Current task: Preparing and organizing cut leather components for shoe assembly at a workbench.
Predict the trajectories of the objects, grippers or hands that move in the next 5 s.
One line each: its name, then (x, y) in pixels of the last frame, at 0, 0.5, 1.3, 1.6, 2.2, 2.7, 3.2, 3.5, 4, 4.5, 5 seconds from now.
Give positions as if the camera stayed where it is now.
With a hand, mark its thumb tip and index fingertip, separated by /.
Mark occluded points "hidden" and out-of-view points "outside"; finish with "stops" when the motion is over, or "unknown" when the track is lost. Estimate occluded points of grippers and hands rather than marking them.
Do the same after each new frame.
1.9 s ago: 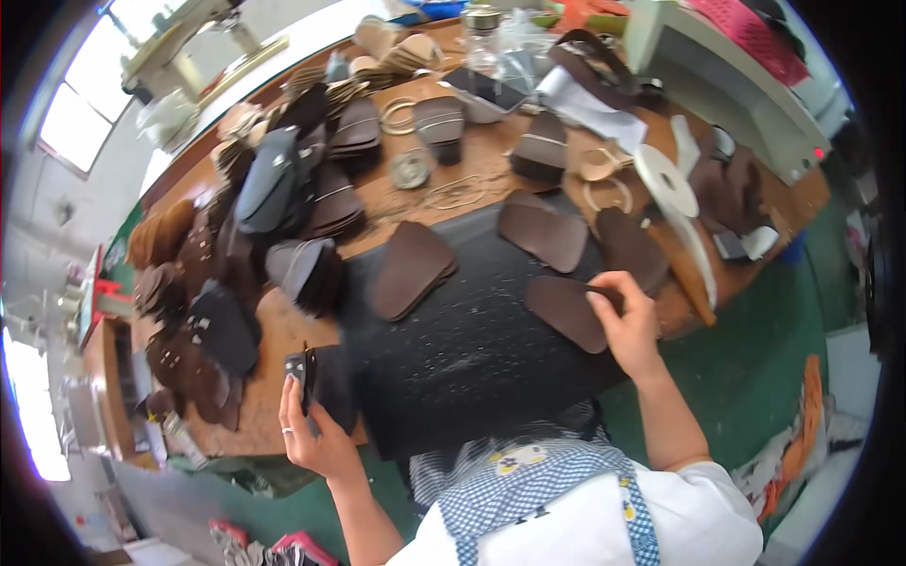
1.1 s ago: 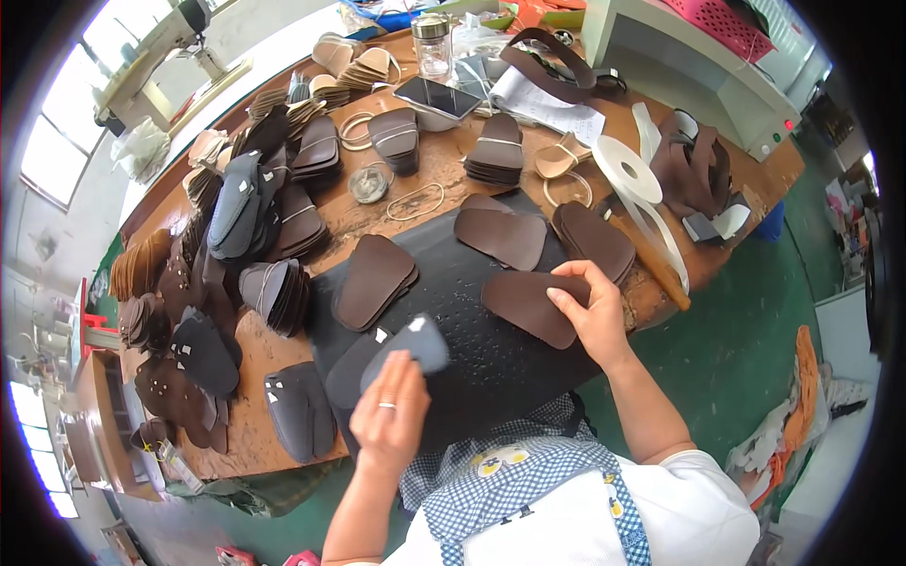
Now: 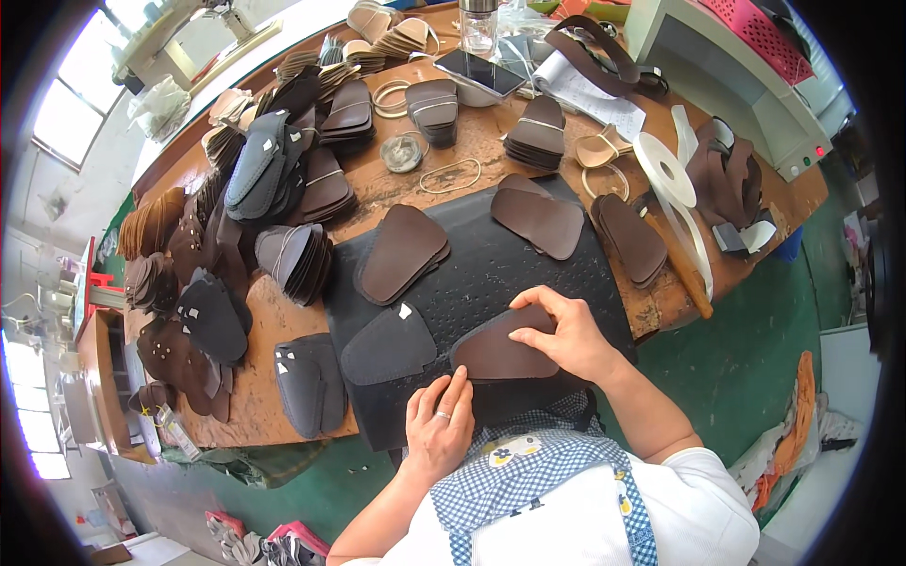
brown leather piece: (505, 348) (506, 349) (485, 354) (492, 356) (401, 247) (401, 247) (401, 247) (401, 247) (401, 247) hidden hidden
brown leather piece: hidden hidden hidden hidden (568, 325) (497, 362) (480, 369) (483, 363) (499, 368) (403, 251) (403, 251)
gray lining piece: (456, 350) hidden hidden (494, 333) hidden hidden hidden hidden hidden hidden hidden
gray lining piece: (389, 347) (389, 347) (389, 347) (389, 347) (402, 341) (440, 368) (437, 368) (436, 368) hidden hidden hidden
left hand: (460, 406)/(467, 385) (472, 378)/(458, 364) (465, 341)/(469, 329) (477, 338)/(484, 337) (412, 378)/(399, 343) (476, 409)/(477, 390) (448, 418)/(450, 399) (445, 418)/(448, 398) (500, 411)/(471, 345) (348, 287)/(324, 252) (328, 382)/(280, 376)
right hand: (516, 333)/(517, 309) (521, 349)/(515, 307) (507, 355)/(484, 324) (518, 353)/(503, 341) (569, 319)/(572, 289) (500, 342)/(495, 326) (481, 354)/(481, 338) (493, 349)/(494, 328) (495, 348)/(493, 322) (626, 250)/(638, 230) (638, 243)/(650, 222)

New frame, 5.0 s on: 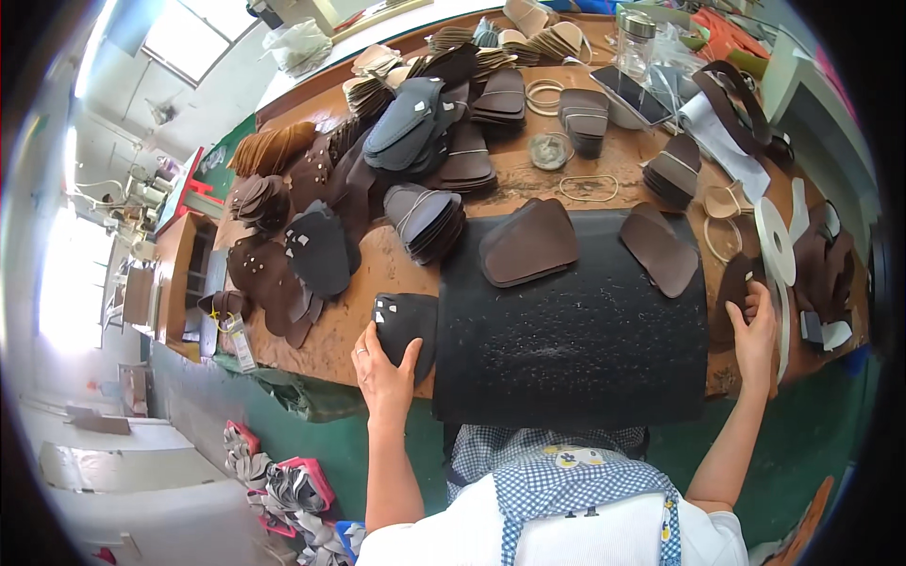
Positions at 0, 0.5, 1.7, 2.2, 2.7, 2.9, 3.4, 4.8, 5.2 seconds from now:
brown leather piece: hidden (719, 310) (685, 338) (669, 342) (571, 371) (571, 370) (577, 365) (564, 313) (547, 253)
brown leather piece: hidden hidden hidden hidden hidden hidden hidden (647, 375) (669, 355)
gray lining piece: (403, 328) (399, 327) (407, 323) (569, 362) (532, 356) (532, 356) (530, 353) hidden hidden
left hand: (415, 342)/(370, 322) (379, 334)/(367, 331) (411, 341)/(399, 328) (577, 402)/(591, 378) (520, 409)/(529, 390) (518, 408)/(529, 389) (519, 403)/(528, 388) (515, 296)/(519, 284) (429, 338)/(409, 312)
right hand: (735, 306)/(751, 289) (726, 319)/(744, 304) (694, 340)/(703, 319) (678, 339)/(683, 329) (578, 359)/(579, 346) (579, 357)/(580, 345) (600, 359)/(606, 337) (646, 355)/(656, 347) (674, 351)/(685, 329)

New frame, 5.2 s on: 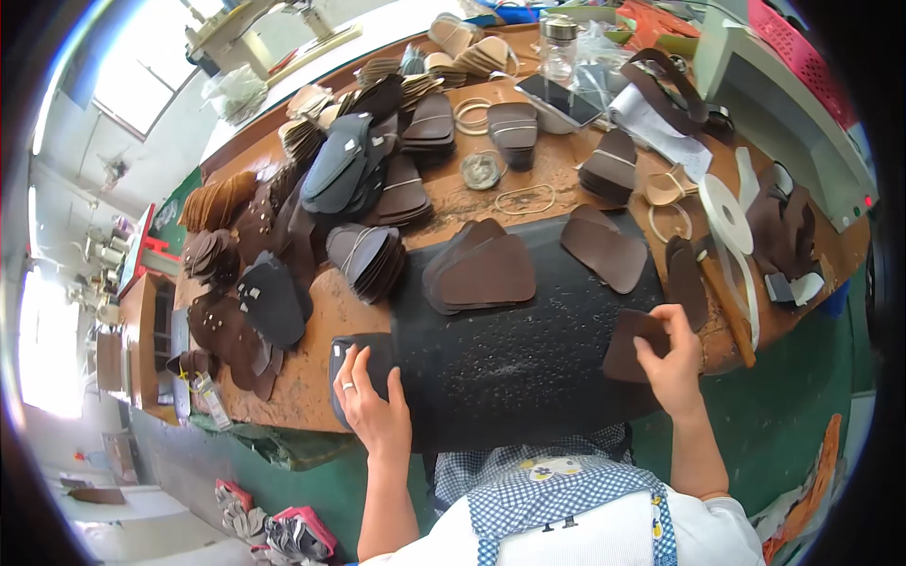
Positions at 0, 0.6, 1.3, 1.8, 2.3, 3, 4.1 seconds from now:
brown leather piece: (634, 347) (642, 336) (623, 330) (632, 336) (548, 372) (548, 365) (477, 269)
gray lining piece: (361, 369) (367, 363) (553, 364) (547, 366) (547, 366) (522, 347) hidden
left hand: (391, 373)/(367, 350) (376, 389)/(347, 381) (530, 384)/(529, 337) (501, 414)/(509, 396) (500, 419)/(508, 398) (514, 407)/(518, 380) (369, 386)/(349, 370)
right hand: (639, 342)/(645, 319) (647, 338)/(652, 310) (640, 323)/(642, 304) (644, 343)/(647, 336) (551, 354)/(553, 345) (575, 348)/(580, 328) (647, 337)/(659, 316)

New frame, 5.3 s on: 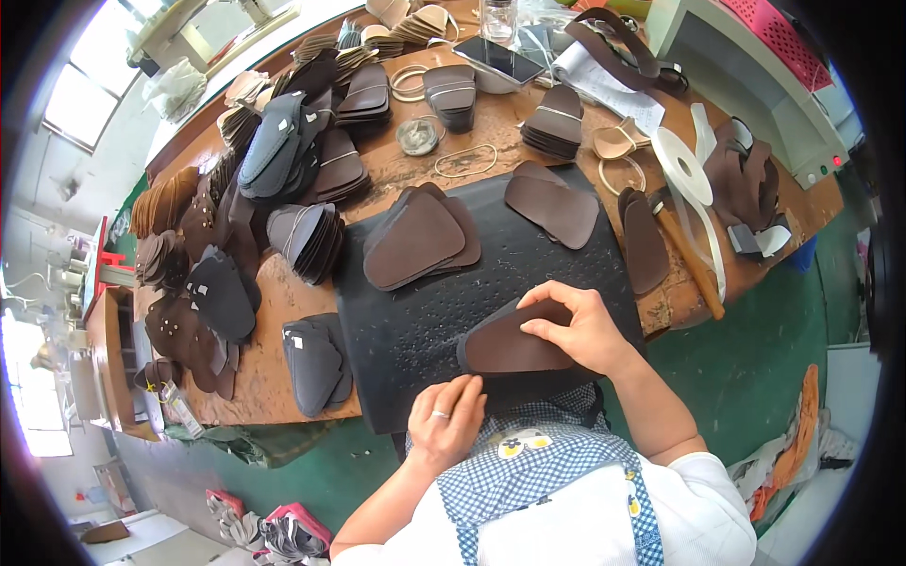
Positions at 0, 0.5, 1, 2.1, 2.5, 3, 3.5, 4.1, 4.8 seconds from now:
brown leather piece: (520, 341) (511, 343) (522, 336) (407, 230) stops
brown leather piece: hidden hidden hidden (650, 240) (619, 268) (585, 277) (605, 305) (534, 338) (523, 338)
gray lining piece: (313, 364) (313, 364) (313, 364) (320, 356) (305, 358) (311, 350) (479, 314) (479, 338) (479, 331)
left hand: (478, 396)/(479, 378) (461, 400)/(465, 378) (473, 383)/(476, 364) (306, 372)/(279, 356) (318, 383)/(294, 366) (320, 362)/(298, 341) (493, 349)/(488, 310) (467, 391)/(472, 370) (466, 396)/(473, 371)
right hand: (527, 326)/(524, 306) (515, 328)/(513, 310) (538, 315)/(534, 291) (642, 259)/(664, 234) (620, 269)/(626, 251) (594, 286)/(606, 252) (596, 303)/(591, 292) (545, 318)/(544, 306) (534, 324)/(534, 310)

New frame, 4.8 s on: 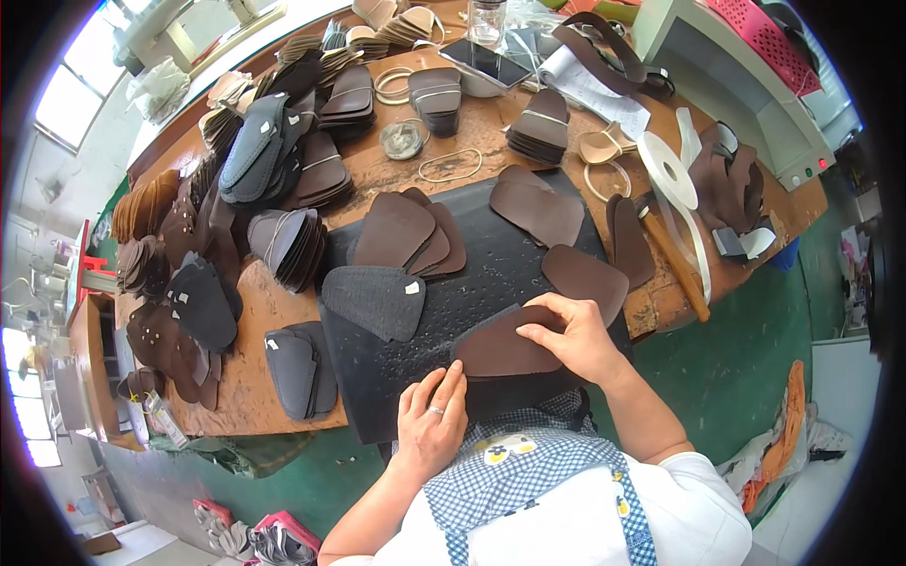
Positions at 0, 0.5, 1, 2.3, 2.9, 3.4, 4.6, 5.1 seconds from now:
brown leather piece: (510, 344) (503, 343) (465, 285) (393, 251) (393, 251) (393, 251) hidden hidden
brown leather piece: (586, 280) (586, 280) (586, 280) (533, 301) (466, 355) (473, 351) (396, 254) (396, 254)
gray lining piece: (375, 300) (375, 300) (308, 340) (470, 342) (438, 335) (440, 339) hidden hidden
left hand: (453, 402)/(460, 378) (435, 353)/(436, 339) (327, 332)/(309, 309) (485, 408)/(463, 348) (438, 410)/(435, 388) (435, 412)/(435, 389) (320, 278)/(289, 244) (300, 377)/(282, 367)
right hand: (521, 330)/(520, 316) (530, 327)/(536, 307) (497, 273)/(498, 249) (564, 328)/(555, 310) (481, 348)/(486, 333) (488, 344)/(494, 328) (600, 286)/(610, 263) (605, 289)/(619, 273)

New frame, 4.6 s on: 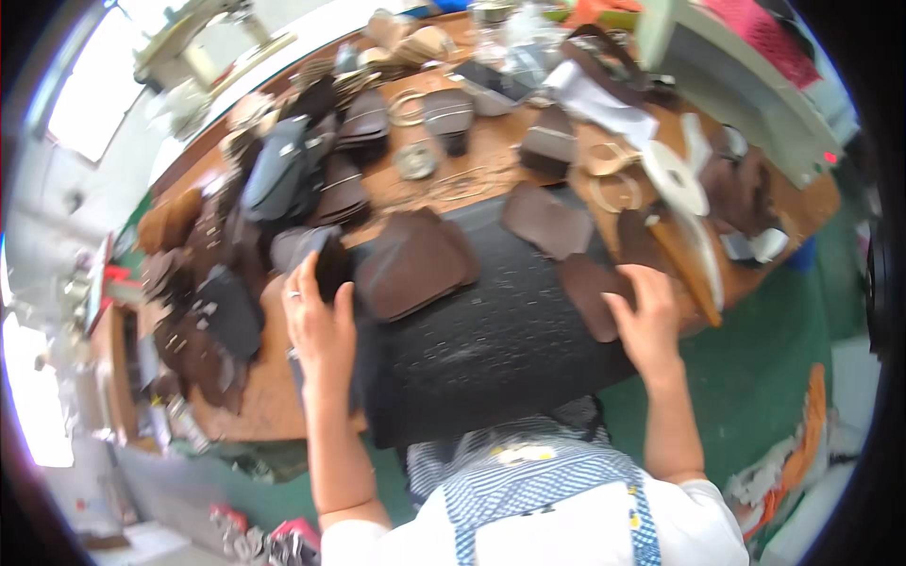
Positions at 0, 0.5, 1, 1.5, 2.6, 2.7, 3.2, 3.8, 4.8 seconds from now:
brown leather piece: (592, 294) (599, 293) (597, 318) (548, 337) (507, 361) (505, 361) (514, 364) (400, 270) (400, 270)
brown leather piece: (641, 248) (641, 248) (641, 248) (641, 248) (641, 248) (641, 248) (641, 248) (630, 236) (597, 293)
gray lining piece: hidden (313, 362) (381, 343) (478, 359) hidden hidden hidden hidden hidden
left hand: (343, 290)/(314, 258) (322, 383)/(305, 374) (399, 375)/(380, 354) (504, 398)/(509, 379) (452, 418)/(460, 394) (452, 416)/(459, 396) (512, 392)/(500, 340) (388, 283)/(366, 249) (369, 373)/(344, 353)
right hand: (611, 296)/(620, 274) (617, 300)/(630, 283) (606, 314)/(613, 307) (560, 333)/(562, 310) (535, 337)/(536, 316) (535, 338)/(537, 317) (524, 339)/(521, 317) (611, 256)/(636, 226) (605, 293)/(615, 277)

